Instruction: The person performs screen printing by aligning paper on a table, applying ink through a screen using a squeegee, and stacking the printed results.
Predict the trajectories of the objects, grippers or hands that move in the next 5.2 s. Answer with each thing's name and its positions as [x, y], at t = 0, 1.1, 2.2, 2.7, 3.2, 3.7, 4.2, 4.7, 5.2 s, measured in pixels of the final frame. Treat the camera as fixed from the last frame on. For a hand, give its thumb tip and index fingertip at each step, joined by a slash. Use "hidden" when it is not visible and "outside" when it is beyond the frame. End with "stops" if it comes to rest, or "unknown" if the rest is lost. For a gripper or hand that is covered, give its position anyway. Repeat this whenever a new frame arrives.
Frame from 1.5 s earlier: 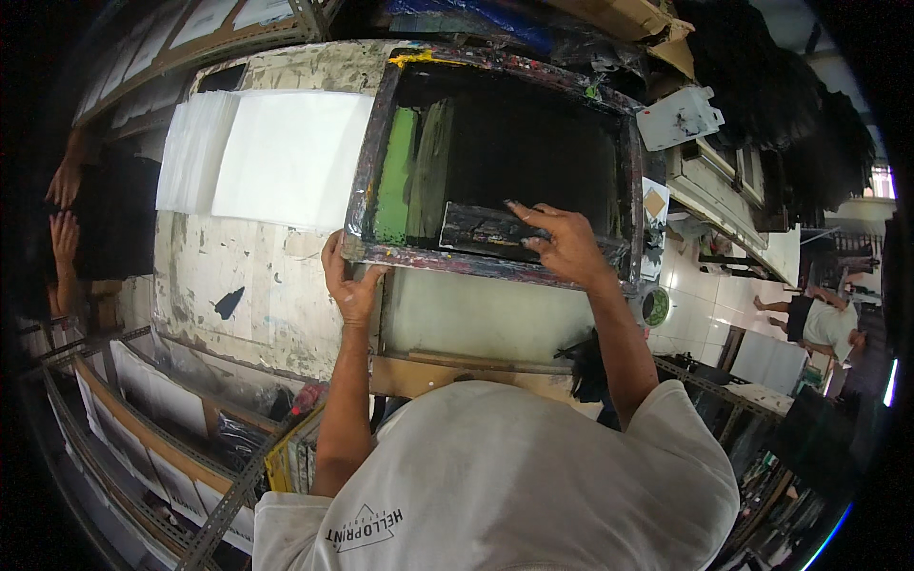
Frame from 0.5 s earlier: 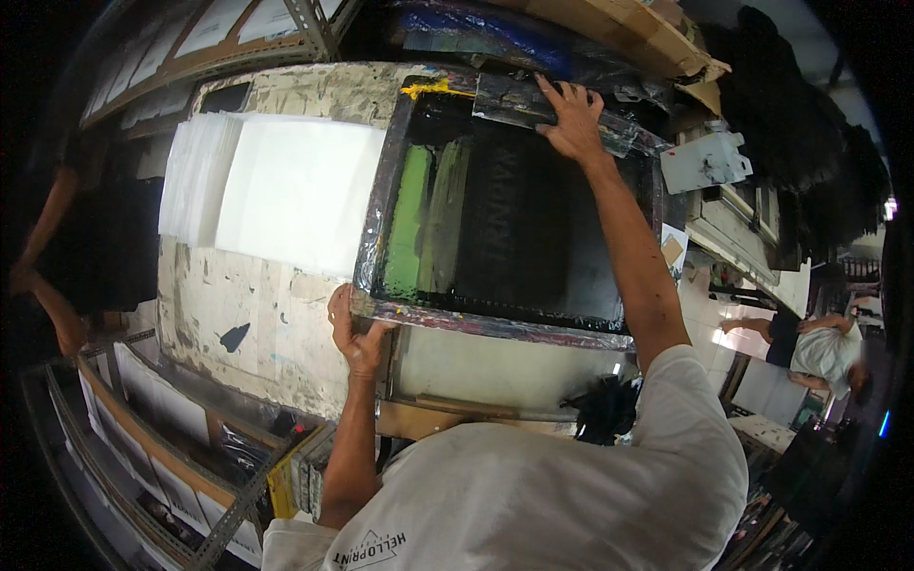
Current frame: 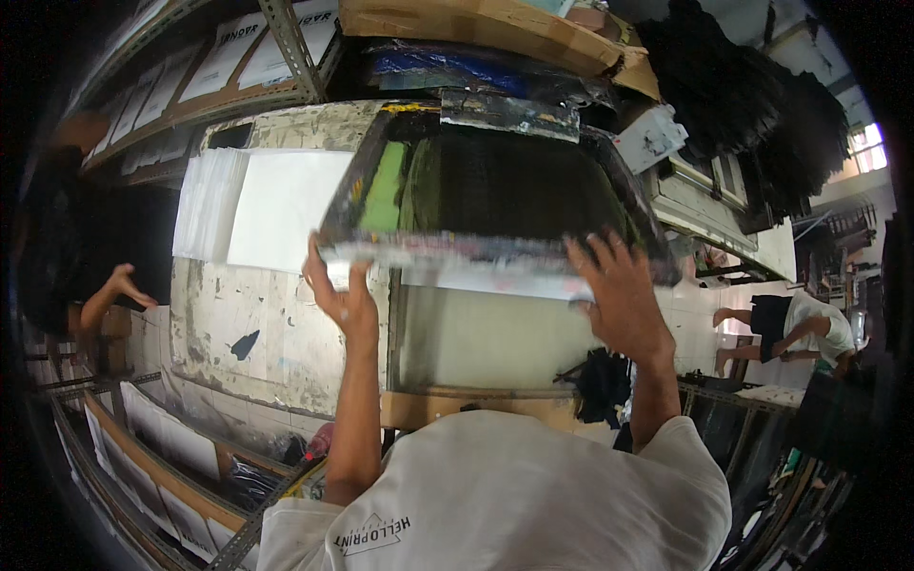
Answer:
ink-stained screen printing frame: [497, 193] [520, 142] [517, 97] [540, 63] [578, 42] [600, 28] [595, 33] [581, 30] [540, 83]
paper with overlapping black and pink prints: [493, 283] [503, 233] [384, 468] [392, 400] [379, 326] [380, 322] hidden hidden hidden
white paper with faint pink marks: hidden hidden hidden hidden [320, 375] [320, 375] [316, 371] [310, 381] [308, 421]
left hand: [363, 259]/[315, 234] [404, 263]/[388, 259] [386, 529]/[374, 524] [383, 436]/[374, 429] [367, 358]/[352, 355] [306, 292]/[294, 297] [318, 294]/[308, 299] [322, 325]/[316, 327] [332, 452]/[321, 453]
right hand: [585, 290]/[574, 233] [616, 173]/[613, 124] [634, 97]/[630, 61] [681, 72]/[683, 43] [726, 80]/[736, 51] [753, 96]/[765, 67] [757, 114]/[761, 85] [740, 124]/[748, 87] [689, 131]/[687, 97]

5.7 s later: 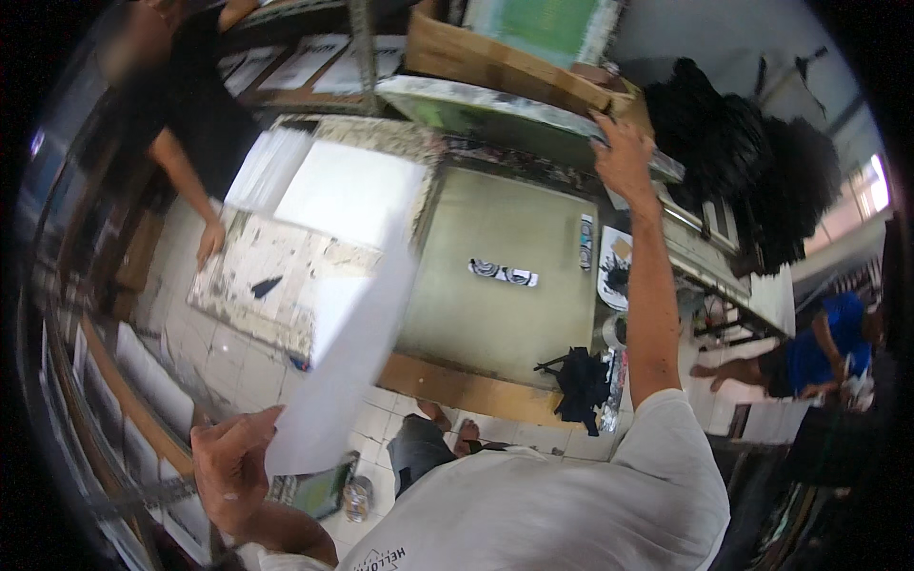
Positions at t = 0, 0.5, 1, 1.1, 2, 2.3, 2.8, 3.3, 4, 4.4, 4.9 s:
ink-stained screen printing frame: [521, 128] [539, 122] [539, 114] [538, 113] [549, 151] [539, 153] [533, 146] [514, 178] [503, 218] stops
ink-covered squeegee: hidden hidden hidden hidden hidden hidden hidden [530, 131] [523, 149] [514, 151] [508, 247]
white paper with faint pink marks: [350, 350] [512, 238] [521, 234] [518, 240] [532, 206] [532, 206] [517, 220] [504, 232] hidden hidden hidden
left hand: [260, 434]/[267, 408] [400, 241]/[402, 230] [452, 252]/[441, 220] [461, 278]/[458, 242] [391, 175]/[365, 157] [427, 198]/[405, 165] [447, 261]/[449, 232] [425, 250]/[408, 215] [415, 281]/[376, 253] stops
right hand: [595, 144]/[596, 114] [607, 130]/[606, 103] [613, 119]/[609, 87] [611, 117]/[606, 86] [594, 179]/[594, 142] [594, 185]/[592, 148] [599, 179]/[596, 139] [583, 244]/[577, 200] [534, 174]/[534, 142] [526, 164]/[519, 146] [520, 270]/[511, 247]

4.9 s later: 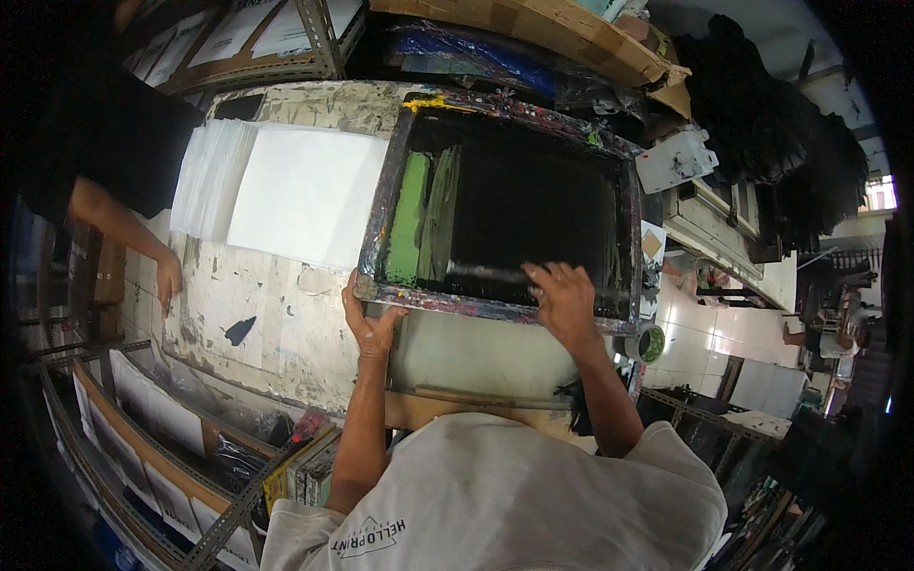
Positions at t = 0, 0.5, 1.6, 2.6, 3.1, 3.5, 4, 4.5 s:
ink-stained screen printing frame: [507, 207] [507, 207] [507, 207] [578, 165] [550, 137] [505, 101] [509, 90] [525, 118]
ink-covered squeegee: [531, 283] [527, 278] [540, 124] hidden hidden hidden hidden hidden
white paper with faint pink marks: hidden hidden hidden [528, 225] [387, 357] [351, 464] [347, 411] hidden
left hand: [410, 305]/[358, 270] [409, 306]/[360, 271] [396, 302]/[351, 270] [428, 249]/[422, 245] [325, 424]/[314, 414] [370, 531]/[360, 526] [348, 469]/[339, 462] [315, 379]/[309, 372]
right hand: [538, 287]/[528, 259] [527, 294]/[515, 252] [542, 189]/[552, 130] [645, 208]/[658, 159] [650, 194]/[656, 146] [658, 155]/[656, 116] [673, 158]/[674, 125] [674, 198]/[672, 149]

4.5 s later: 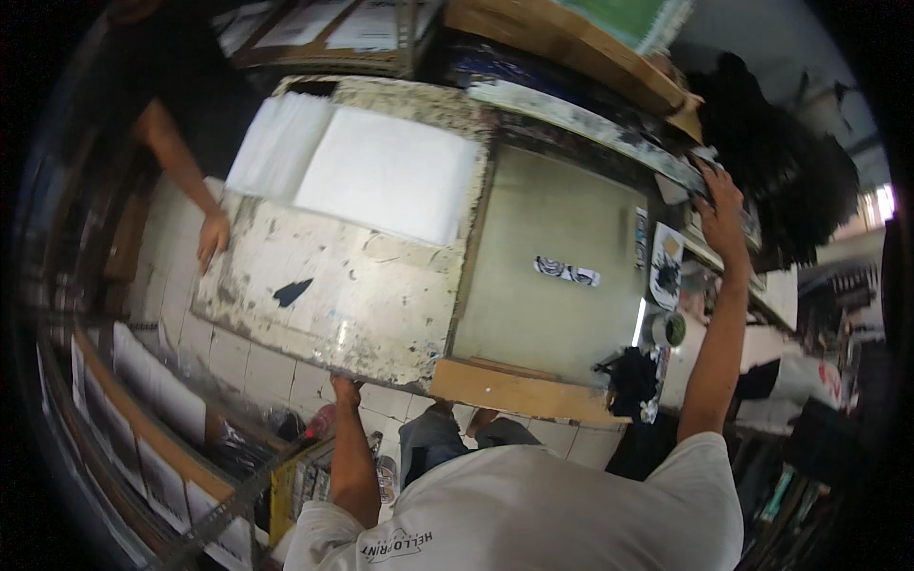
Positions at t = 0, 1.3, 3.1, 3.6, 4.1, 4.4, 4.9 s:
ink-stained screen printing frame: [593, 131] [647, 141] hidden hidden hidden [615, 142] [570, 211]
translucent white plastic sheet: [386, 174] [386, 174] [577, 213] [587, 223] [593, 219] [625, 217] hidden
left hand: [348, 364]/[341, 357] [355, 426]/[348, 416] [588, 261]/[600, 244] [598, 275]/[607, 258] [603, 277]/[612, 257] [533, 193]/[511, 161] [489, 274]/[433, 241]
right hand: [700, 199]/[699, 161] [694, 161]/[702, 127] unknown

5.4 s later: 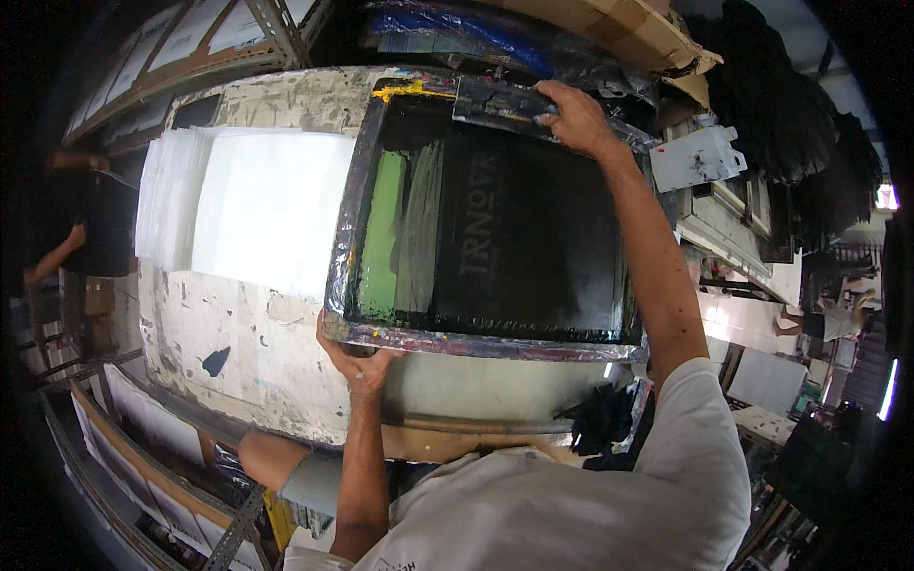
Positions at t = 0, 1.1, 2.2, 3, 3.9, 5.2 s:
ink-stained screen printing frame: [497, 214] [504, 224] [505, 218] [602, 155] [488, 58] [523, 66]
ink-covered squeegee: [531, 114] [530, 318] [554, 218] [713, 153] [636, 50] [646, 47]
translucent white plastic sheet: hidden hidden hidden [530, 235] [360, 249] [172, 296]
translucent white plastic sheet: [271, 210] [271, 210] [271, 210] [271, 210] [271, 210] [304, 206]
left hand: [409, 346]/[325, 309] [403, 327]/[323, 292] [393, 337]/[321, 305] [418, 276]/[401, 259] [256, 288]/[255, 283] [379, 265]/[362, 246]
right hand: [540, 118]/[533, 86] [527, 311]/[513, 265] [545, 217]/[524, 188] [660, 144]/[683, 62] [675, 88]/[688, 34] [666, 97]/[692, 41]

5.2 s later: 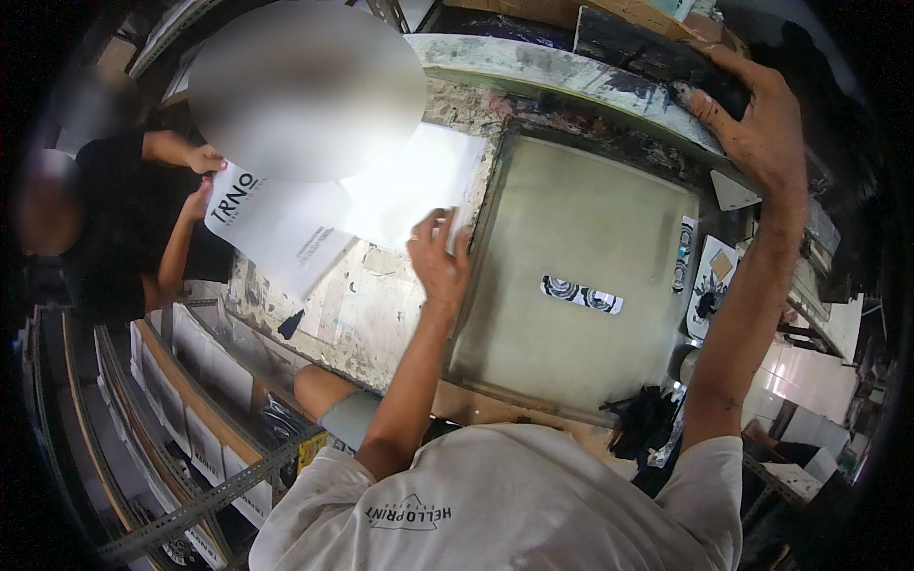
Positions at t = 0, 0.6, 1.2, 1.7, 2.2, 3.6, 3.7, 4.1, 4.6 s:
ink-stained screen printing frame: [586, 79] [602, 86] [674, 118] [664, 118] [659, 117] [568, 213] [568, 210] [575, 212] [595, 203]
ink-covered squeegee: [664, 60] [668, 60] [714, 100] hidden hidden [618, 153] [621, 137] [615, 170] [628, 250]
translucent white plastic sheet: [407, 186] [449, 192] [578, 215] [579, 225] [581, 224] hidden hidden hidden hidden
left hand: [469, 236]/[457, 217] [494, 231]/[484, 213] [608, 263]/[617, 235] [606, 278]/[616, 248] [612, 281]/[621, 248] [471, 306]/[424, 267] [471, 306]/[423, 266] [456, 300]/[419, 269] [436, 242]/[382, 213]
right hand: [689, 99]/[710, 54] [678, 89]/[699, 46] [686, 87]/[695, 63] [672, 82]/[689, 63] [673, 91]/[693, 59] [609, 164]/[604, 121] [608, 149]/[603, 108] [611, 176]/[596, 153] [612, 287]/[628, 226]

